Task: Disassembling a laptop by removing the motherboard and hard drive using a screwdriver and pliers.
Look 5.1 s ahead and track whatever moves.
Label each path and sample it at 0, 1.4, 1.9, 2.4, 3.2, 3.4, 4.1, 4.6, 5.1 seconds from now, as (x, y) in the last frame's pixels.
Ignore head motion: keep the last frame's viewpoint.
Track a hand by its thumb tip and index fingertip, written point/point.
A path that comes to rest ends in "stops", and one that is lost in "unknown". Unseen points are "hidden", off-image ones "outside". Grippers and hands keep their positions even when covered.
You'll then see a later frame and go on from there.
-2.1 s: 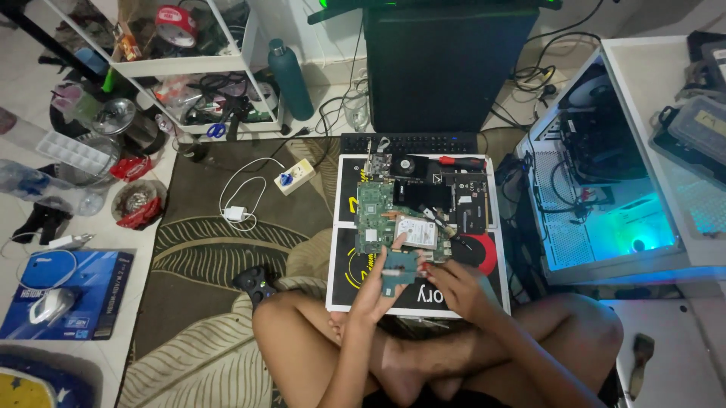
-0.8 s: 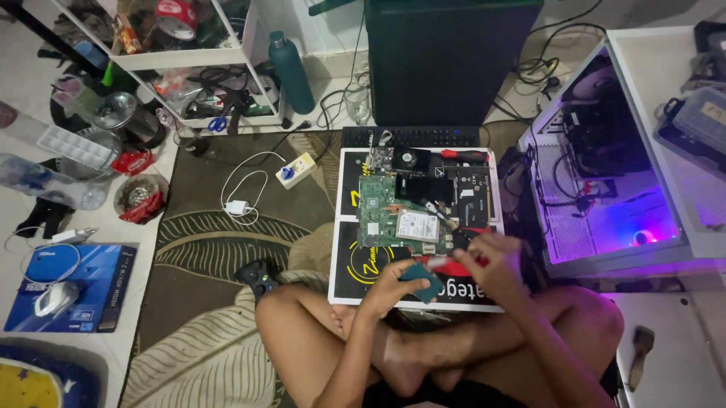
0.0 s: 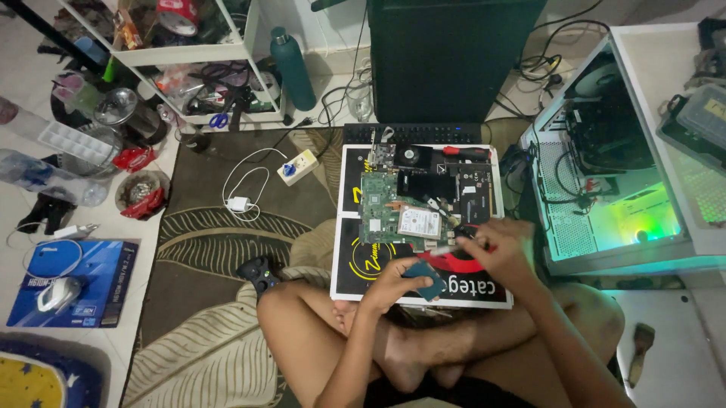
small teal circuit board: (425, 280) (420, 279) (422, 279) (421, 277) (422, 277) (422, 275) (427, 278) (423, 265) (428, 264)
toothbrush: (458, 247) (447, 261) (447, 261) (450, 271) (455, 268) (452, 274) (458, 254) (465, 239) (452, 260)
left hand: (432, 283)/(429, 273) (429, 281)/(425, 274) (430, 280)/(425, 272) (432, 279)/(428, 272) (431, 279)/(426, 272) (431, 279)/(426, 272) (434, 282)/(428, 272) (437, 275)/(423, 244) (440, 281)/(429, 255)
right hand: (455, 237)/(478, 242) (443, 254)/(463, 256) (444, 253)/(467, 257) (447, 264)/(468, 263) (450, 260)/(473, 266) (444, 271)/(465, 269) (455, 248)/(475, 256) (461, 252)/(459, 252) (453, 266)/(460, 270)

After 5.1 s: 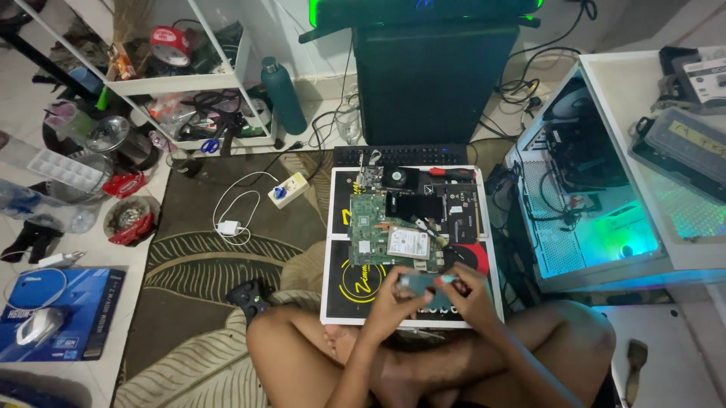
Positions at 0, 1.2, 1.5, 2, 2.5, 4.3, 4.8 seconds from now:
small teal circuit board: (416, 284) (406, 266) (406, 266) (401, 263) stops
toothbrush: (440, 280) (423, 272) (436, 266) (432, 259) (420, 272) (438, 281) (438, 281)
left hand: (428, 301)/(417, 275) (405, 283)/(399, 282) (405, 282)/(400, 266) (396, 277)/(391, 262) (403, 283)/(395, 260) (392, 269)/(387, 265) (393, 270)/(389, 268)
right hand: (441, 285)/(448, 289) (435, 277)/(429, 274) (444, 268)/(442, 268) (439, 271)/(442, 281) (430, 279)/(432, 282) unknown

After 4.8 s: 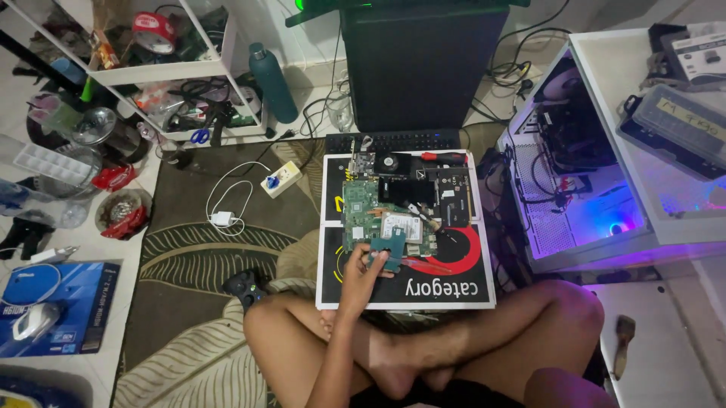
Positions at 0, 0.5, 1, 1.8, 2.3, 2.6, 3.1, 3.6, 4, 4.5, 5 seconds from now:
toothbrush: (429, 264) (429, 264) (432, 265) (434, 250) (434, 243) (421, 257) (417, 257) (406, 270) (417, 255) (404, 267) (418, 251)
left hand: (383, 254)/(379, 252) (384, 254)/(380, 252) (386, 256)/(381, 252) (372, 251)/(375, 244) (375, 254)/(379, 241) (376, 254)/(381, 243) (392, 271)/(387, 247) (399, 272)/(392, 246) stops

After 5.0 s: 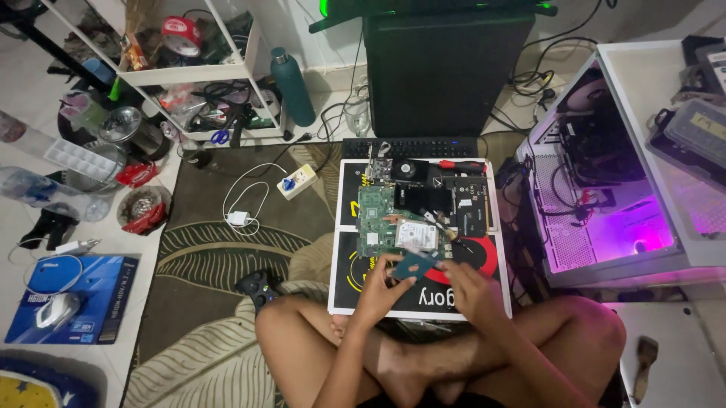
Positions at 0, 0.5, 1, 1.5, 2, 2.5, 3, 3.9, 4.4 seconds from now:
small teal circuit board: (412, 267) (401, 258) (395, 255) (397, 256) (398, 258) (399, 257) (399, 255) (399, 256) (406, 259)
toothbrush: (433, 262) (441, 257) (459, 242) (451, 267) (454, 257) (453, 260) (450, 246) (451, 253) (444, 263)
left hand: (417, 280)/(407, 261) (404, 272)/(392, 252) (397, 265)/(384, 252) (392, 263)/(386, 254) (391, 265)/(387, 255) (392, 264)/(386, 254) (390, 265)/(382, 255) (399, 268)/(386, 250) (407, 275)/(394, 252)
right hand: (446, 276)/(440, 265) (454, 272)/(450, 261) (475, 264)/(469, 252) (465, 269)/(453, 262) (465, 267)/(457, 256) (467, 268)/(457, 258) (468, 266)/(459, 254) (465, 269)/(459, 257) (450, 270)/(446, 261)

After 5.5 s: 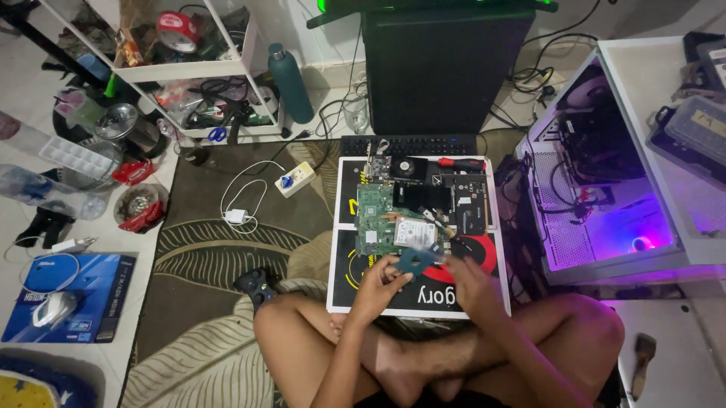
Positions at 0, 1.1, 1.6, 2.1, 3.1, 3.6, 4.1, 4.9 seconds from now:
small teal circuit board: (415, 262) (396, 248) (397, 251) (402, 253) (412, 261) (414, 260) (401, 265) (393, 264)
toothbrush: (438, 261) (427, 273) (439, 266) (453, 257) (433, 267) (422, 270) (448, 233) (450, 242)
left hand: (411, 278)/(403, 264) (390, 264)/(381, 254) (394, 266)/(384, 253) (395, 267)/(389, 255) (405, 274)/(398, 259) (406, 275)/(399, 260) (395, 265)/(395, 260) (404, 270)/(396, 257)
right hand: (453, 273)/(445, 265) (452, 289)/(439, 273) (456, 278)/(444, 275) (459, 269)/(454, 260) (448, 277)/(434, 268) (444, 282)/(431, 273) (467, 261)/(464, 251) (467, 263)/(462, 253)

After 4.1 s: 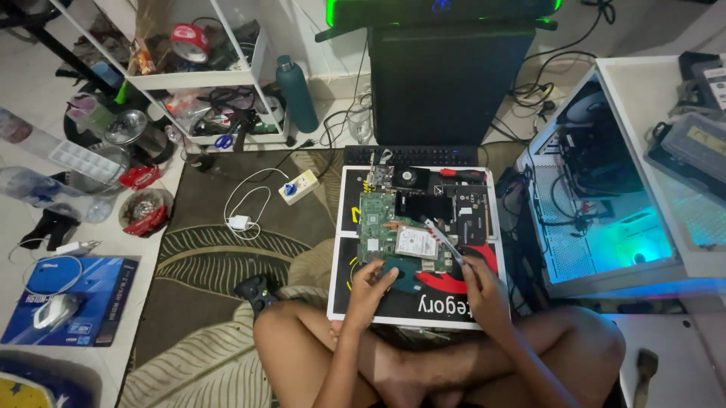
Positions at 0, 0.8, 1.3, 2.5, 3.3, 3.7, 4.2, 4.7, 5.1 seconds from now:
small teal circuit board: (400, 274) (393, 273) (408, 289) (410, 289) (411, 291) (411, 292) (406, 286) (399, 278) (400, 278)
toothbrush: (448, 244) (450, 252) (448, 278) (439, 292) (447, 276) (444, 284) (455, 272) stops
left hand: (394, 273)/(395, 269) (403, 279)/(396, 266) (424, 302)/(409, 298) (422, 302)/(409, 298) (426, 305)/(410, 302) (426, 305)/(410, 303) (422, 293)/(408, 297) (402, 272)/(406, 281) (403, 272)/(407, 282)
right hand: (466, 272)/(463, 261) (466, 273)/(461, 263) (456, 279)/(457, 281) (436, 289)/(449, 285) (449, 273)/(457, 280) (441, 283)/(453, 282) (457, 267)/(465, 271) stops

